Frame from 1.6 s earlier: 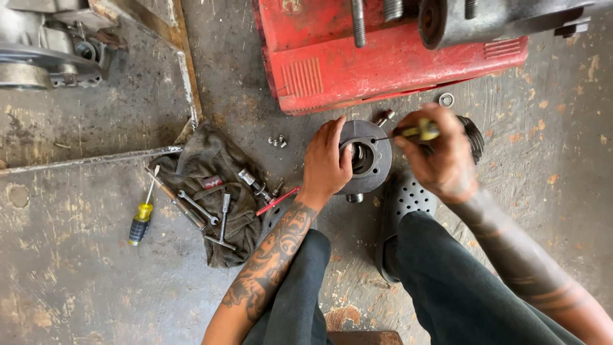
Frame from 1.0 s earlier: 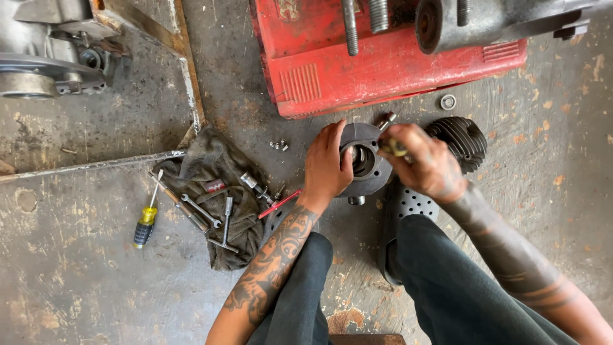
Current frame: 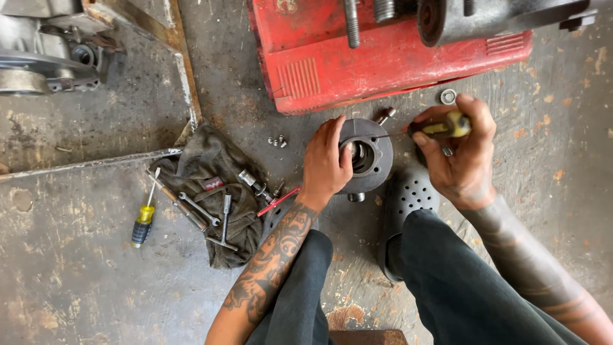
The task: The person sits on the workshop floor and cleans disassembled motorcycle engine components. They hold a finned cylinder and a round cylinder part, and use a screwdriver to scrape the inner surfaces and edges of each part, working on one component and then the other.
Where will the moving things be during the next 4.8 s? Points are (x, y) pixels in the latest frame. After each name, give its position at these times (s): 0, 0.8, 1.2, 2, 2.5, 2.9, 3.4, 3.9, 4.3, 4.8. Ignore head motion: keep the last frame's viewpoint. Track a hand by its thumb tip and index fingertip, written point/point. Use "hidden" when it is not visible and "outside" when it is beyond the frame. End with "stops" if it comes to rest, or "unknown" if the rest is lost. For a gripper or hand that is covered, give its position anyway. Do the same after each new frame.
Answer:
long screwdriver with black and yellow handle: (429, 128) (389, 138) (388, 138) (415, 132) (413, 134) (452, 136) (443, 164) (393, 172) (409, 169) (412, 167)
right hand: (417, 134)/(463, 95) (380, 148)/(390, 116) (380, 147)/(386, 113) (399, 144)/(412, 114) (397, 144)/(408, 114) (441, 149)/(463, 113) (435, 178)/(449, 146) (380, 182)/(383, 162) (395, 181)/(395, 159) (395, 175)/(399, 155)

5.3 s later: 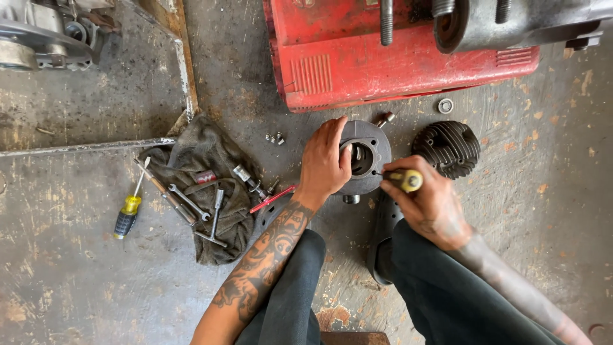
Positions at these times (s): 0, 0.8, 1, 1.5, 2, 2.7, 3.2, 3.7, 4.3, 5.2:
long screwdriver with black and yellow handle: (397, 178) (451, 184) (481, 171) (446, 173) (433, 201) (398, 196) (422, 169) (408, 175) (399, 182) (433, 170)
left hand: (348, 148)/(345, 117) (348, 146)/(343, 116) (348, 147)/(343, 116) (348, 148)/(343, 116) (350, 147)/(346, 115) (351, 147)/(347, 115) (349, 147)/(345, 114) (349, 144)/(345, 112) (349, 146)/(345, 114) (331, 145)/(333, 125)
right hand: (385, 185)/(390, 168) (429, 192)/(448, 170) (479, 169)/(502, 147) (434, 176)/(457, 154) (410, 201)/(429, 185) (385, 199)/(393, 182) (405, 169)/(400, 155) (392, 176)/(403, 161) (382, 183)/(391, 170) (429, 175)/(429, 155)

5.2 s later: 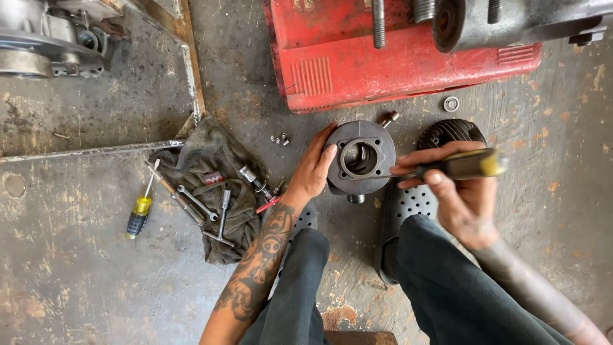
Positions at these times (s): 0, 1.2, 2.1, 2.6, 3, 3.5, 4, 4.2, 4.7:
long screwdriver with black and yellow handle: (433, 170) (393, 171) (352, 209) (368, 202) (355, 192) (358, 184) (370, 178) (348, 191) (368, 184)
right hand: (429, 175)/(429, 155) (378, 171)/(385, 162) (345, 213)/(339, 197) (362, 209)/(359, 189) (351, 199)/(346, 181) (355, 194)/(349, 175) (362, 191)/(360, 171) (343, 199)/(339, 184) (355, 196)/(356, 174)

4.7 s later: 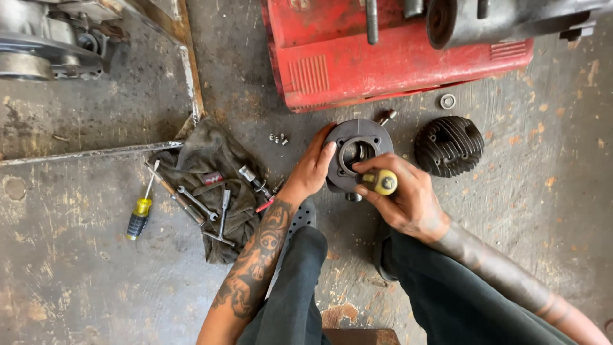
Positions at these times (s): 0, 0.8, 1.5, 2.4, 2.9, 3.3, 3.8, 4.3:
long screwdriver with black and yellow handle: (371, 179) (353, 178) (348, 182) (399, 137) (403, 120) (376, 143) (371, 131) (351, 143)
right hand: (359, 191)/(359, 170) (347, 189)/(347, 172) (346, 187)/(339, 170) (382, 145)/(391, 128) (381, 129)/(390, 111) (363, 151)/(372, 132) (356, 146)/(362, 123) (342, 154)/(345, 133)

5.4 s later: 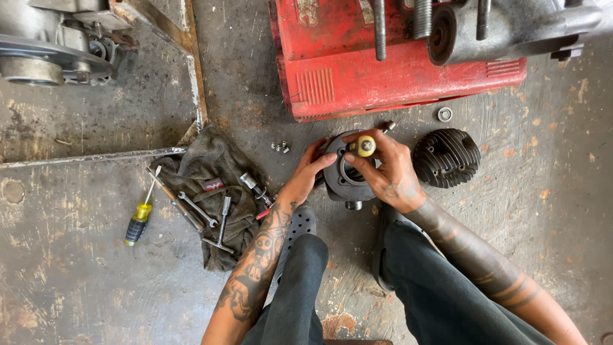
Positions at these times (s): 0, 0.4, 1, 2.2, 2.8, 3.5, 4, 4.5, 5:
long screwdriver with black and yellow handle: (356, 148) (361, 146) (358, 149) (359, 151) (353, 147) (362, 148) (370, 151) (399, 148) (551, 158)
left hand: (336, 154)/(326, 137) (336, 154)/(326, 136) (339, 155)/(328, 137) (337, 155)/(327, 137) (336, 155)/(326, 137) (335, 156)/(324, 138) (333, 156)/(324, 138) (334, 156)/(324, 138) (374, 180)/(374, 157)
right hand: (346, 158)/(349, 140) (350, 158)/(353, 138) (350, 161)/(352, 142) (349, 161)/(351, 141) (346, 158)/(349, 140) (353, 160)/(355, 142) (359, 162)/(366, 143) (386, 157)/(392, 138) (581, 152)/(590, 143)

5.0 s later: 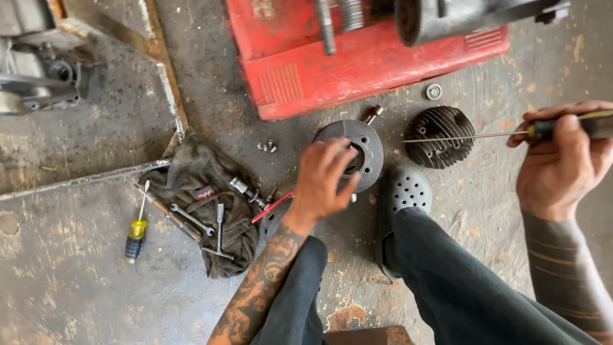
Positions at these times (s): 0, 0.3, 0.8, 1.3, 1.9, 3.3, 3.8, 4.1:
long screwdriver with black and yellow handle: (538, 130) (569, 130) (567, 132) (571, 133) (559, 133) (415, 196) (422, 192) (423, 179)
dark finned engine cylinder with central bore: (349, 158) (355, 152) (361, 162) (377, 187) (352, 173) stops
left hand: (358, 173)/(355, 150) (378, 187)/(369, 117) (370, 194)/(382, 133) (384, 201)/(365, 144) (354, 167)/(329, 134) (349, 154)/(333, 130) stops
right hand: (570, 121)/(578, 110) (596, 121)/outside (574, 126)/(590, 111) (583, 126)/(600, 113) (580, 125)/(595, 111) (399, 205)/(399, 189) (404, 200)/(404, 180) (412, 194)/(411, 173)

